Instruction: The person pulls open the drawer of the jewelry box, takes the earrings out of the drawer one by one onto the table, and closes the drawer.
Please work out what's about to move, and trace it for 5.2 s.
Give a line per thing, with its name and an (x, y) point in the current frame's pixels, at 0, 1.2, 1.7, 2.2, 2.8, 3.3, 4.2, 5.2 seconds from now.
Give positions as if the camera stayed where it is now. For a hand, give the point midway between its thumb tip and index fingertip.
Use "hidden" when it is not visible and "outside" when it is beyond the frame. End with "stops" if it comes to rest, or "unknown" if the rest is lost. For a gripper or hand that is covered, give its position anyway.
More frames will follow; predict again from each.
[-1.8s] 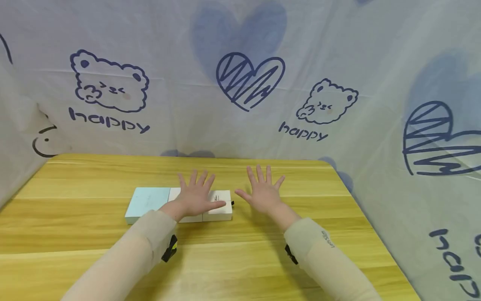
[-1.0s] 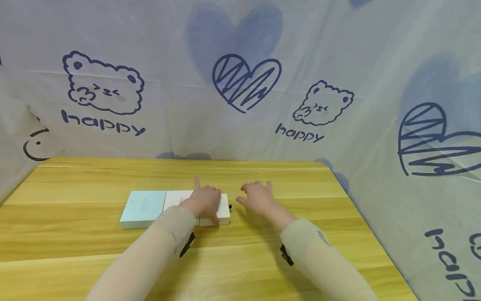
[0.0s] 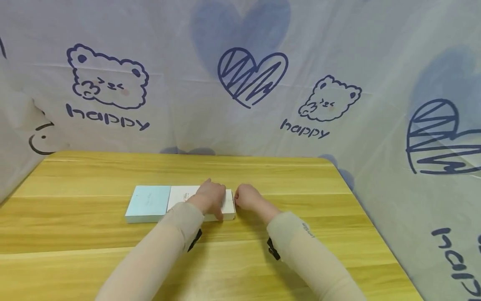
left hand: (222, 206) (220, 206) (229, 201) (242, 203) stops
right hand: (238, 199) (265, 201) (266, 203) (268, 203) (249, 199) (249, 198) (270, 188) (272, 189)

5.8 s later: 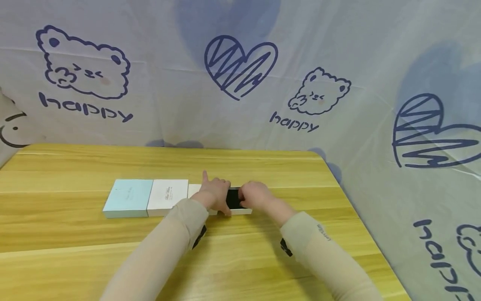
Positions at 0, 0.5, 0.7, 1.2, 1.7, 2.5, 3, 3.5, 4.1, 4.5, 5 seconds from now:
small silver stud earring: hidden hidden hidden (245, 193) (254, 195) (268, 197) hidden hidden hidden hidden hidden
left hand: (230, 197) (230, 197) (229, 197) (230, 197) (230, 197) (230, 197) (230, 197) (230, 197) (230, 196) (211, 192) (204, 199)
right hand: (241, 201) (239, 198) (240, 199) (247, 194) (264, 188) (268, 195) (268, 193) (246, 184) (241, 195) unknown

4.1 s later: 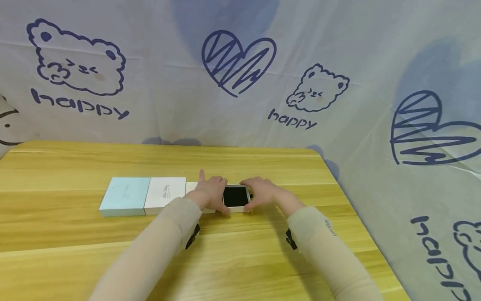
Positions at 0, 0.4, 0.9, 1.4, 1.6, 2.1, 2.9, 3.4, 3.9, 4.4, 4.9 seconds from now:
small white jewelry box sleeve: (200, 196) (200, 196) (201, 197) (204, 198) (207, 198) (209, 197) stops
white drawer with black lining: (236, 198) (235, 198) (235, 198) (231, 197) (232, 197) (228, 197) (227, 198) (226, 198) (223, 197) hidden hidden
left hand: (228, 194) (209, 190) (202, 197) (205, 198) (208, 199) (210, 201) (210, 200) (209, 198) (210, 199) (210, 199) (211, 192)

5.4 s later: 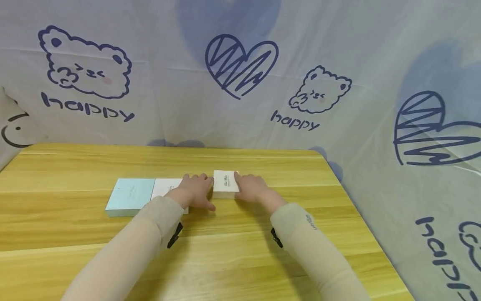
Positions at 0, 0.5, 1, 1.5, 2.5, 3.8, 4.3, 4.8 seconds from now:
small white jewelry box sleeve: (226, 183) (228, 176) stops
pale pink jewelry box sleeve: (170, 195) (170, 195) (171, 195) (177, 198) (203, 205) stops
left hand: (214, 190) (203, 187) (185, 193) (191, 194) (215, 202) stops
right hand: (233, 182) (239, 181) (241, 180) (238, 179) (228, 187) (225, 202) (230, 200) (240, 198)

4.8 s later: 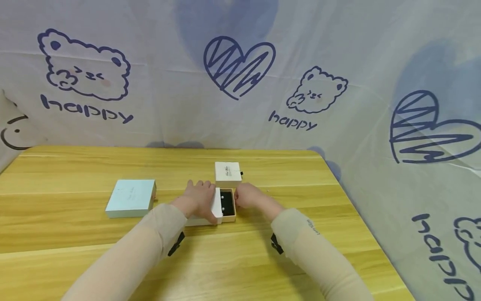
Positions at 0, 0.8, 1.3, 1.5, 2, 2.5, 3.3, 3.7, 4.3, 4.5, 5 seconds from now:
pale pink jewelry box sleeve: (204, 206) (199, 205) (196, 205) (196, 205) (195, 205) (195, 205) (195, 205) (189, 203) stops
left hand: (216, 201) (212, 201) (209, 201) (208, 201) (207, 202) (207, 202) (207, 202) (202, 200) (199, 200) (204, 199) (219, 200)
right hand: (239, 198) (243, 199) (244, 200) (244, 199) (243, 199) (244, 199) (245, 200) (253, 200) (247, 202) stops

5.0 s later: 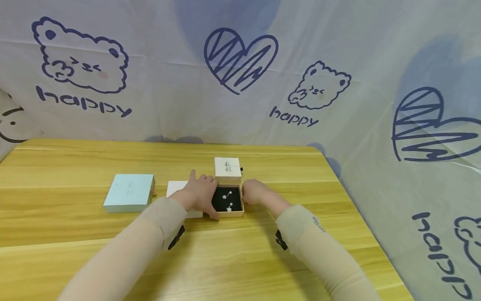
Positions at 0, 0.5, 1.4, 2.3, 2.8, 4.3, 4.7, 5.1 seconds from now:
flower and pearl drop earring: (227, 196) (227, 196) (225, 195) (252, 191) (253, 190) (258, 189) (258, 189) hidden
flower and pearl drop earring: (229, 207) (229, 207) (229, 207) (229, 207) (229, 207) (226, 207) (226, 207) (228, 196)
right hand: (245, 197) (239, 186) (228, 189) (252, 185) (253, 187) (230, 202) (230, 200) (233, 190)

